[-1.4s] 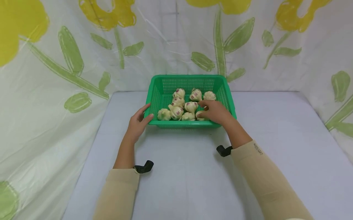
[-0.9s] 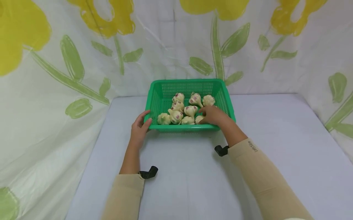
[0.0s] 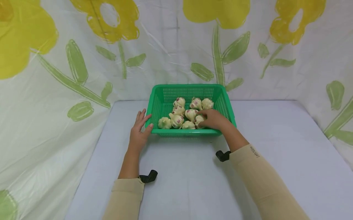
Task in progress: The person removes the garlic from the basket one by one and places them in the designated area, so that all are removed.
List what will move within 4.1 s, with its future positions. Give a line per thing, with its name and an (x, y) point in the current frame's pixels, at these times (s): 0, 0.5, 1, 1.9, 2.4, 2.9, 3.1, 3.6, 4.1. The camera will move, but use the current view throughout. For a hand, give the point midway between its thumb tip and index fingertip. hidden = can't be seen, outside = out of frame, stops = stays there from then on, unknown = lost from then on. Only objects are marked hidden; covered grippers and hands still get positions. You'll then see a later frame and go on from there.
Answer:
white garlic bulb with purple marks: (200, 121) (200, 121) (199, 119) (216, 104) (244, 103) (244, 115) (242, 116) stops
right hand: (194, 119) (193, 119) (194, 116) (215, 102) (243, 101) (244, 113) (242, 114) stops

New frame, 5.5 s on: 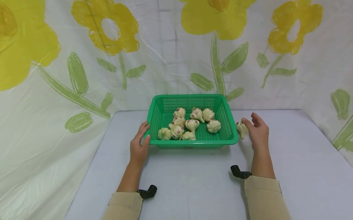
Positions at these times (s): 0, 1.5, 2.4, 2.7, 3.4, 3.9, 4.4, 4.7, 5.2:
white garlic bulb with purple marks: (214, 126) (210, 127) (206, 131) (205, 131) (203, 132) (204, 133) (202, 130) (202, 126) (202, 122)
right hand: (246, 115) (204, 125) (202, 129) (201, 129) (199, 130) (198, 132) (196, 130) (197, 126) (196, 121)

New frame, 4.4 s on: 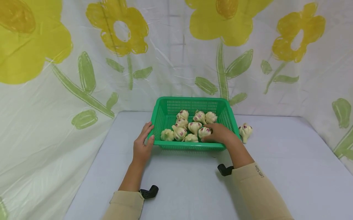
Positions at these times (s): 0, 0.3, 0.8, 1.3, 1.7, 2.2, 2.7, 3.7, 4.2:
white garlic bulb with purple marks: (205, 133) (204, 128) (205, 125) (207, 121) (211, 118) (213, 114) (229, 110) (262, 129) (259, 130)
right hand: (199, 132) (200, 128) (200, 124) (203, 119) (206, 116) (210, 112) (227, 107) (260, 127) (259, 129)

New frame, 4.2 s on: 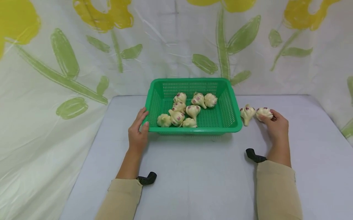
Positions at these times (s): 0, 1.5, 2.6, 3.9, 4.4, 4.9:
right hand: (263, 112) (261, 112) (263, 109) (213, 92) (185, 96) (185, 105)

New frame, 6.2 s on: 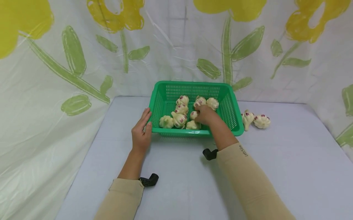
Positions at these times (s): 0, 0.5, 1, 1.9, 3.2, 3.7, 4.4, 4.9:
white garlic bulb with purple marks: (195, 115) (195, 115) (195, 115) (196, 106) (289, 121) (283, 127) (278, 127) (277, 127)
right hand: (192, 115) (191, 113) (191, 114) (193, 105) (286, 119) (280, 126) (276, 126) (275, 126)

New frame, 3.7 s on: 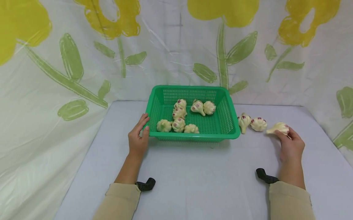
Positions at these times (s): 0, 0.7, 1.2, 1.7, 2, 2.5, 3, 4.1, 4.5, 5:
right hand: (277, 128) (273, 128) (272, 129) (273, 128) (273, 128) (272, 128) (274, 125) (210, 106) (187, 119) (187, 126)

